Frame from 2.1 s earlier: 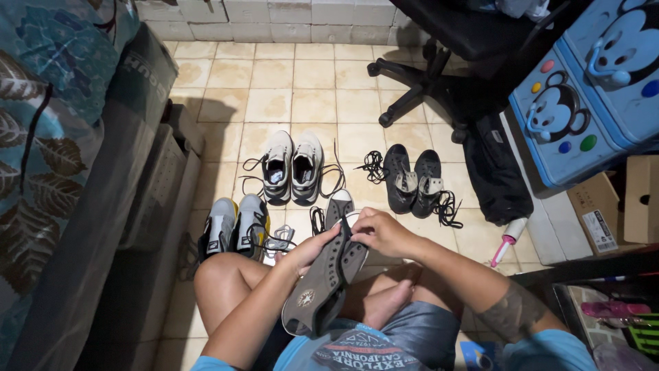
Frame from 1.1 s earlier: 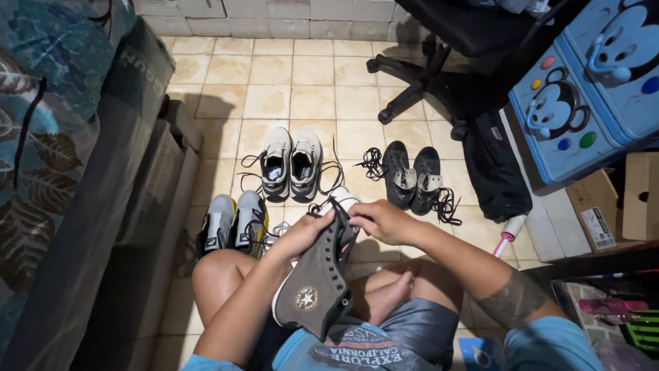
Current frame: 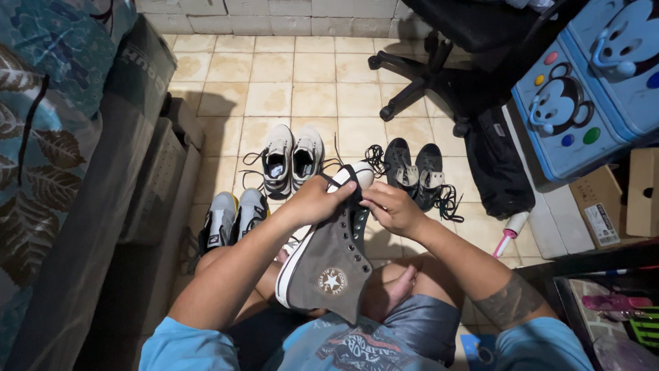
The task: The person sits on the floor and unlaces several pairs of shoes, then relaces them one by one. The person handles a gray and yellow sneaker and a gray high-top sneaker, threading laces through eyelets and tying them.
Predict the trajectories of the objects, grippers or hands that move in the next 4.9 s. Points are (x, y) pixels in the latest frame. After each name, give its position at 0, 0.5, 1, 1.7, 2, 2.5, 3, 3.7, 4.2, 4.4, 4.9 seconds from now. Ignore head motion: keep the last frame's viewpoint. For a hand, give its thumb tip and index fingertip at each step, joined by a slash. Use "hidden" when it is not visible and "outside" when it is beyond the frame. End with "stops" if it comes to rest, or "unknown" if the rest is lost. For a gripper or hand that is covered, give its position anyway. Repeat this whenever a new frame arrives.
gray high-top sneaker: (327, 253) (328, 256) (329, 256) (330, 249) (337, 251) (333, 249) (333, 242) (331, 234) (328, 233) (330, 236) (357, 246)
black shoelace: (350, 177) (350, 180) (345, 182) (345, 198) (337, 208) (342, 195) (371, 191) (402, 198) (417, 208) (407, 213) (361, 202)
left hand: (353, 187)/(342, 198) (351, 189)/(339, 199) (349, 190)/(337, 200) (324, 188)/(333, 208) (321, 196)/(340, 205) (327, 195)/(347, 200) (317, 190)/(340, 197) (311, 189)/(335, 196) (303, 191)/(328, 195) (305, 193)/(327, 195) (330, 193)/(334, 176)
right hand: (363, 204)/(361, 196) (363, 207)/(359, 203) (364, 210)/(355, 205) (361, 214)/(353, 199) (357, 212)/(347, 204) (355, 195)/(350, 189) (427, 180)/(426, 171) (543, 199)/(547, 192) (555, 220)/(553, 208) (527, 206)/(530, 200) (367, 209)/(374, 201)

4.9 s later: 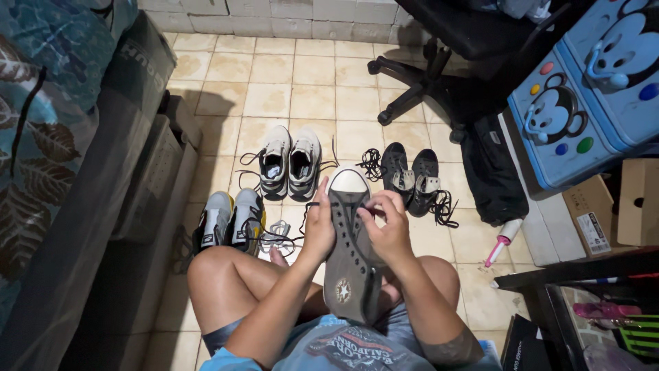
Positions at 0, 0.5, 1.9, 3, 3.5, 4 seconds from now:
gray high-top sneaker: (350, 249) (337, 250) (332, 247) (301, 254) stops
black shoelace: (355, 205) (360, 211) (429, 206) (367, 186) (344, 164) (305, 197)
left hand: (324, 195)/(329, 179) (310, 196)/(323, 183) (318, 201)/(321, 198) (251, 8)/(270, 33) (358, 57)/(375, 55) (384, 71)/(390, 88)
right hand: (361, 212)/(368, 205) (381, 206)/(373, 207) (655, 174)/(647, 193) (563, 46)/(545, 83) (418, 24)/(410, 53) (330, 201)/(322, 193)

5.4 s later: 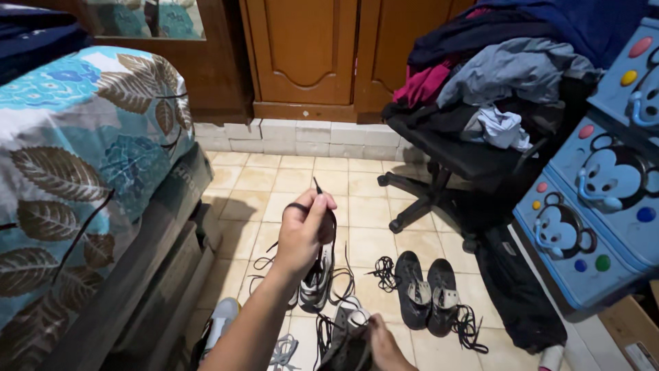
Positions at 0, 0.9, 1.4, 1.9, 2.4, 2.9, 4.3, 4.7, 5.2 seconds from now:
gray high-top sneaker: (348, 342) (342, 350) (331, 365) (330, 359) (330, 359) (330, 359) (360, 359) (367, 367) outside
black shoelace: (329, 242) (376, 266) (343, 244) (345, 292) (358, 301) (356, 305) (445, 226) (451, 236) (448, 236)
left hand: (326, 194)/(335, 206) (393, 180)/(393, 206) (369, 108)/(366, 145) (413, 188)/(407, 215) (400, 223)/(403, 243) (400, 232)/(383, 255) (360, 335)/(355, 329) (362, 328)/(360, 319) (370, 357)/(361, 333)
right hand: (374, 309)/(369, 308) (357, 323)/(353, 304) (332, 356)/(331, 334) (421, 219)/(404, 214) (409, 219)/(404, 210) (393, 231)/(388, 218) (573, 40)/(562, 66) (607, 48)/(588, 67) outside/(610, 21)

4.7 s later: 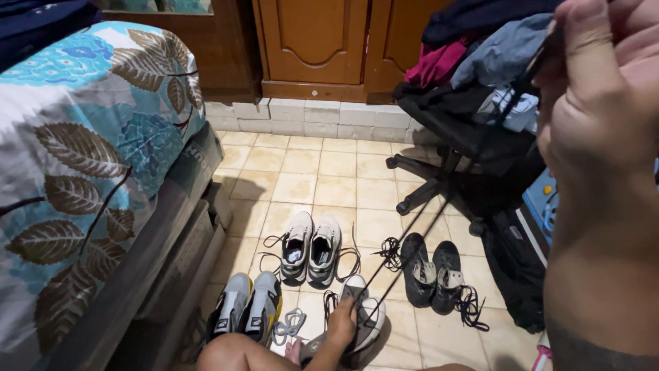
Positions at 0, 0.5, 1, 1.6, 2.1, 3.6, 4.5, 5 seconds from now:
gray high-top sneaker: (362, 330) (355, 335) (359, 314) (353, 322) (331, 310) (349, 351) (343, 320) (324, 309)
black shoelace: (438, 206) (436, 207) (494, 196) (434, 174) (438, 202) (365, 321) (357, 289) (404, 295)
left hand: (359, 296)/(358, 288) (366, 322)/(359, 301) (359, 298)/(338, 283) (362, 333)/(336, 306) (346, 301)/(317, 295) (342, 324)/(330, 325) (330, 292)/(328, 294) (316, 281)/(322, 286)
right hand: (588, 28)/(570, 46) outside outside outside/(557, 5) outside (362, 316)/(366, 317) (362, 290)/(364, 289) (529, 310)/(517, 305)

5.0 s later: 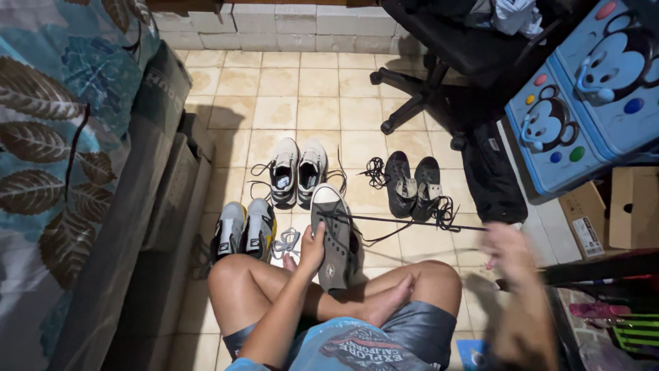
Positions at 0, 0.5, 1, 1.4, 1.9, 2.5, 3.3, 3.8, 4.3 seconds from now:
gray high-top sneaker: (333, 237) (333, 246) (331, 251) (346, 257) (348, 259) (349, 261) (352, 267) (355, 266) (350, 267)
black shoelace: (396, 221) (426, 235) (381, 230) (390, 231) (380, 232) (372, 233) (365, 235) stops
left hand: (323, 216)/(328, 219) (327, 220)/(328, 224) (327, 221)/(324, 227) (350, 239)/(347, 232) (350, 241)/(347, 238) (348, 243)/(346, 239) (352, 246)/(345, 239) (352, 248)/(344, 239) (352, 237)/(331, 232)
right hand: (494, 227)/(485, 223) (653, 271)/(635, 267) (511, 229)/(495, 229) (494, 173)/(487, 171) (359, 236)/(362, 231) (363, 241)/(362, 236) (353, 242)/(360, 235) (356, 243)/(361, 237) (361, 242)/(364, 241)

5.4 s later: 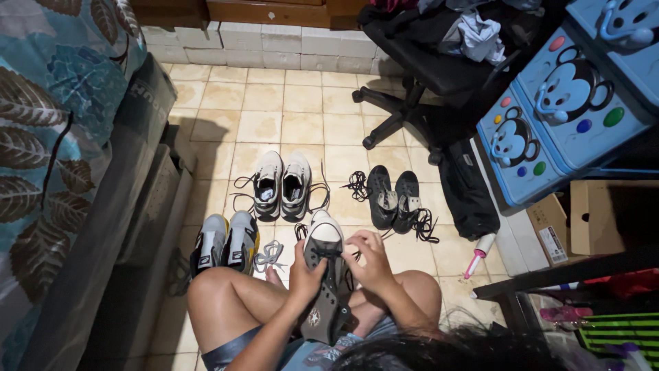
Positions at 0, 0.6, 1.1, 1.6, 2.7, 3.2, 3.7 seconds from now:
gray high-top sneaker: (327, 280) (304, 265) (300, 265) (277, 258) (320, 274) (323, 283) (317, 283)
black shoelace: (345, 256) (362, 233) (395, 245) (404, 233) (367, 253) (366, 255) (356, 248)
left hand: (325, 258)/(306, 237) (311, 232)/(308, 224) (314, 233)/(317, 232) (288, 224)/(281, 215) (336, 238)/(334, 243) (341, 244)/(337, 249) (330, 242)/(337, 255)
right hand: (341, 256)/(345, 240) (427, 248)/(412, 235) (576, 239)/(557, 245) (582, 233)/(578, 256) (434, 223)/(433, 216) (357, 263)/(357, 255) (346, 256)/(344, 247)

